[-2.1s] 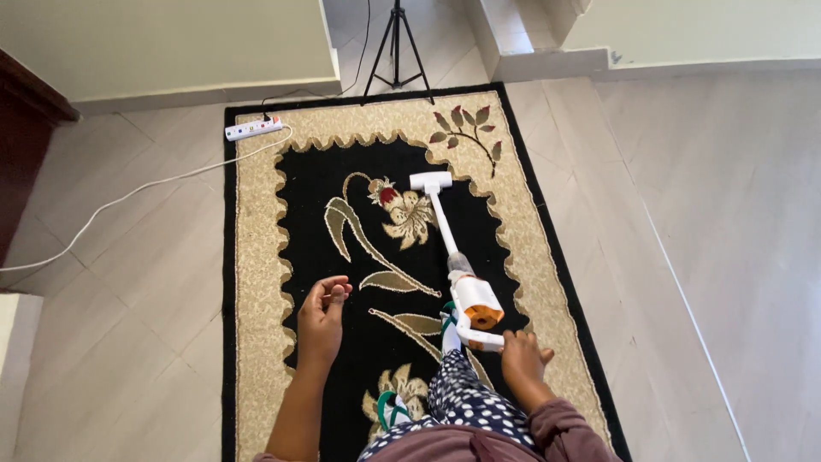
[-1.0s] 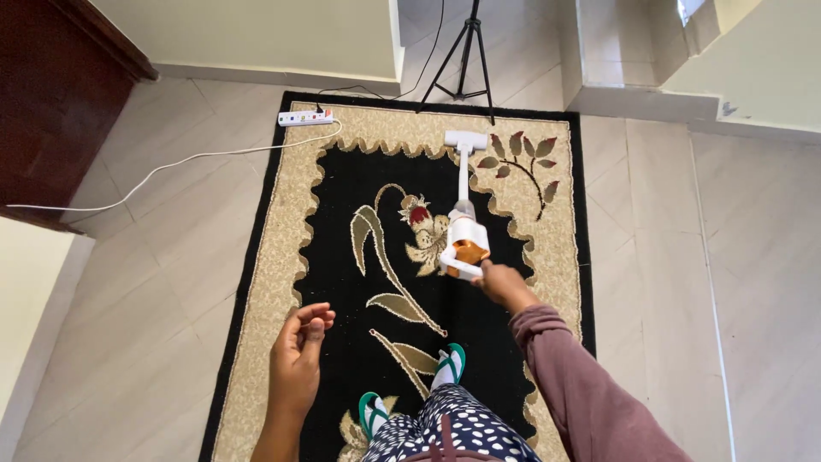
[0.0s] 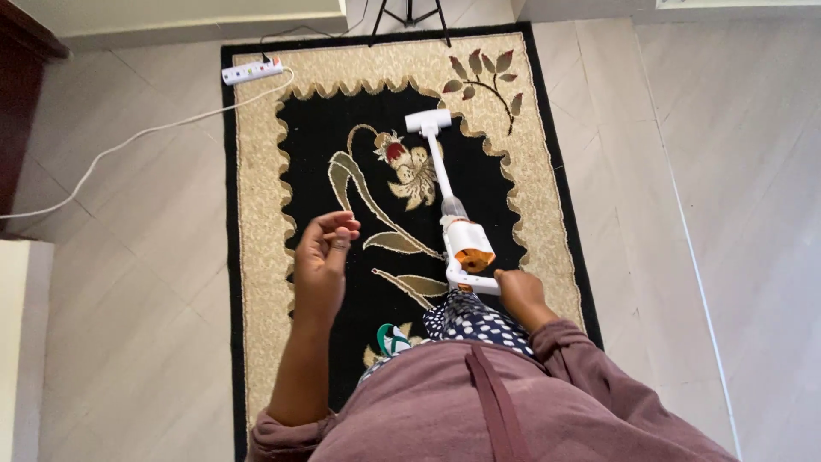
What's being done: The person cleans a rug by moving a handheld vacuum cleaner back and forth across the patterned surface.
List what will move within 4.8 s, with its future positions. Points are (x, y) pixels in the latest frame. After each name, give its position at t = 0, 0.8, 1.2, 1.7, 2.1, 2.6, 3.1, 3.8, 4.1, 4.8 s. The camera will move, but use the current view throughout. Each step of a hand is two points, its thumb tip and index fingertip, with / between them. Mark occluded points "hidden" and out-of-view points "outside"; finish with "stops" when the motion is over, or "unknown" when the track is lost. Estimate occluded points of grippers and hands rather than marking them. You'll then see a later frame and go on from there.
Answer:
white and orange stick vacuum cleaner: (454, 216) (446, 104) (430, 125) (427, 212) (439, 203) (414, 127) (371, 113) (354, 204) (360, 204) (353, 124)
left hand: (347, 229)/(352, 218) (377, 224)/(374, 219) (374, 230)/(372, 223) (355, 256)/(355, 244) (349, 250)/(350, 240) (328, 220)/(325, 215) (326, 230)/(325, 225) (237, 297)/(237, 285) (245, 270)/(250, 261) (220, 259)/(220, 250)
right hand: (504, 288)/(500, 283) (488, 163)/(490, 148) (460, 191)/(463, 177) (473, 292)/(478, 273) (498, 278)/(505, 262) (477, 184)/(478, 171) (413, 175)/(423, 167) (399, 289)/(404, 270) (410, 286)/(418, 264) (410, 186)/(415, 171)

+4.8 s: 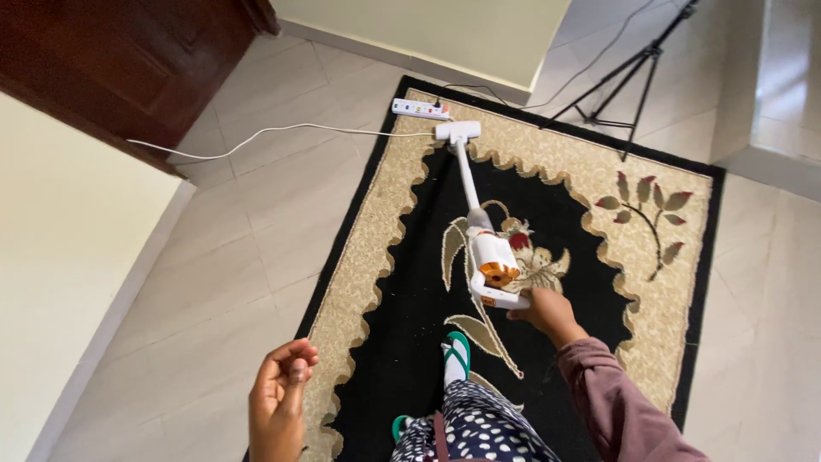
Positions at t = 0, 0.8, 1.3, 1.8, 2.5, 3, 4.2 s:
white and orange stick vacuum cleaner: (480, 226) (396, 288) (353, 372) outside outside outside (342, 393)
left hand: (300, 357)/(304, 341) (309, 413)/(307, 360) (344, 426)/(346, 404) outside outside outside outside
right hand: (508, 318)/(520, 301) (387, 390)/(408, 370) outside outside outside outside outside

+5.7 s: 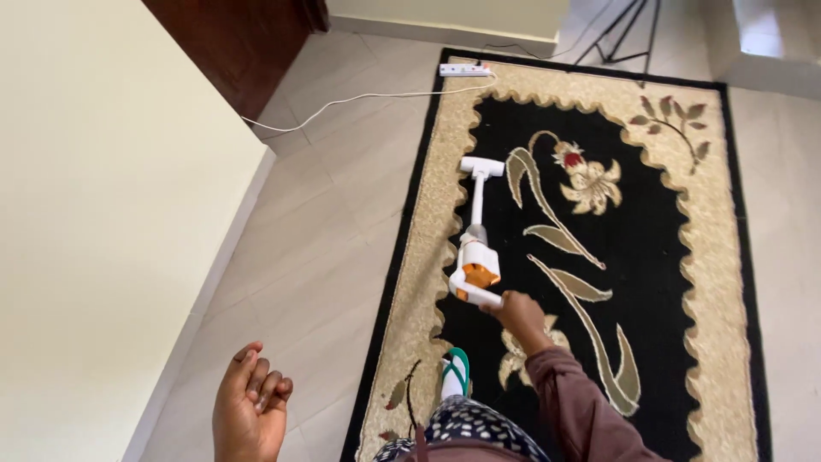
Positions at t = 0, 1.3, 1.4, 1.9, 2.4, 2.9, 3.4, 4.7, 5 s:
white and orange stick vacuum cleaner: (475, 239) (450, 303) (448, 298) (492, 225) (512, 180) (479, 224) (439, 249) (503, 166) (468, 174)
left hand: (250, 350)/(257, 348) (231, 269)/(239, 268) (230, 265)/(238, 265) (250, 220)/(258, 217) (279, 188)/(287, 188) (247, 156)/(254, 155) (260, 134)/(268, 136) (314, 60)/(321, 61) (310, 41)/(317, 42)
right hand: (480, 308)/(503, 307) (448, 400)/(478, 410) (439, 396)/(467, 402) (482, 301)/(505, 311) (501, 240)/(523, 253) (459, 292)/(483, 311) (398, 325)/(418, 346) (471, 221)/(488, 243) (427, 226)/(442, 255)

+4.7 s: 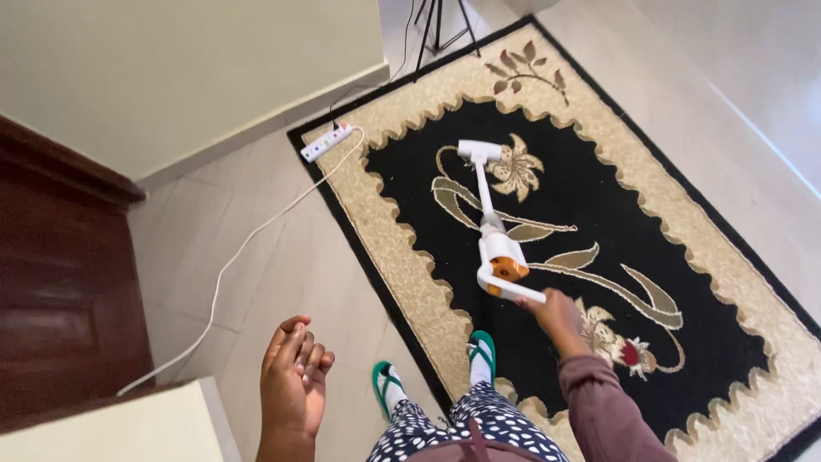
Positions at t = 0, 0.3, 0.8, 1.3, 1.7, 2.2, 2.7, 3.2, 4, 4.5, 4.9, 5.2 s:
white and orange stick vacuum cleaner: (491, 227) (480, 264) (477, 265) (462, 218) (469, 224) (482, 241) (491, 186) (499, 144) (472, 208) (496, 184) (522, 102) (520, 95)
left hand: (298, 326)/(306, 320) (271, 308)/(280, 303) (304, 266)/(313, 262) (319, 232)/(329, 228) (304, 233)/(312, 230) (304, 241)/(312, 238) (322, 206)/(331, 203) (317, 215)/(325, 212) (287, 175)/(298, 172) (304, 149)/(312, 146) (297, 151)/(308, 144) (311, 126)/(322, 122)
right hand: (515, 300)/(540, 304) (499, 346)/(530, 357) (475, 354)/(498, 361) (438, 300)/(466, 307) (454, 299)/(475, 307) (482, 324)/(504, 328) (492, 260)/(511, 266) (492, 202)/(511, 211) (469, 282)/(492, 296) (487, 257)/(507, 263) (511, 163)/(529, 168) (509, 153)/(525, 159)

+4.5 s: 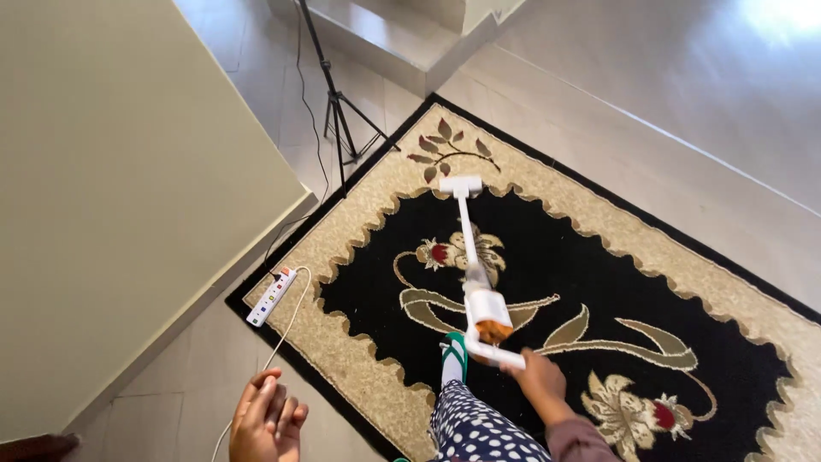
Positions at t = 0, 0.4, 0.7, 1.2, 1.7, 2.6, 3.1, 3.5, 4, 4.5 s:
white and orange stick vacuum cleaner: (477, 280) (469, 186) (465, 181) (496, 259) (490, 299) (514, 187) (521, 233) (524, 287) (555, 260) (541, 188)
left hand: (270, 378)/(279, 371) (259, 362)/(270, 351) (268, 336)/(279, 327) (289, 279)/(302, 274) (315, 254)/(322, 252) (346, 278)/(354, 276) (370, 389)/(379, 379) (429, 382)/(439, 373) (472, 338)/(480, 329) (568, 363)/(570, 353)
right hand: (500, 367)/(521, 362) (483, 252)/(501, 248) (478, 243)/(494, 241) (515, 341)/(535, 348) (502, 403)/(527, 414) (525, 253)/(541, 251) (531, 299)/(547, 296) (562, 371)/(570, 355) (638, 334)/(641, 320) (609, 228)/(611, 220)

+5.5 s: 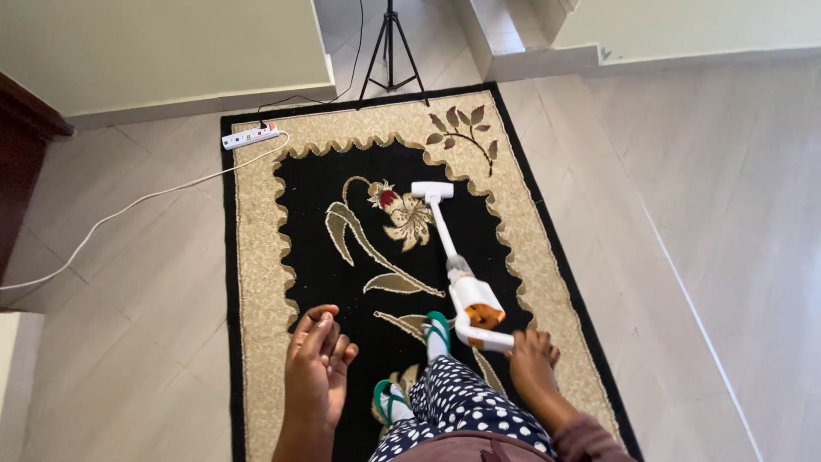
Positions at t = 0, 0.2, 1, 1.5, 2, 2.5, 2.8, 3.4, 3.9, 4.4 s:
white and orange stick vacuum cleaner: (459, 272) (479, 270) (471, 196) (472, 240) (503, 344) (489, 271) (463, 223) (431, 216) (478, 297) (471, 285)
left hand: (327, 319)/(337, 312) (342, 319)/(351, 311) (427, 387)/(431, 377) outside/(446, 455) outside (444, 410)/(447, 400) (481, 369)/(483, 358) (491, 454)/(490, 440) outside outside
right hand: (506, 356)/(516, 340) (539, 355)/(546, 340) (519, 252)/(523, 241) (507, 312)/(509, 294) (587, 427)/(585, 407) (578, 330)/(571, 313) (532, 274)/(524, 257) (475, 263)/(480, 250) (526, 347)/(537, 338) (530, 343)/(540, 328)

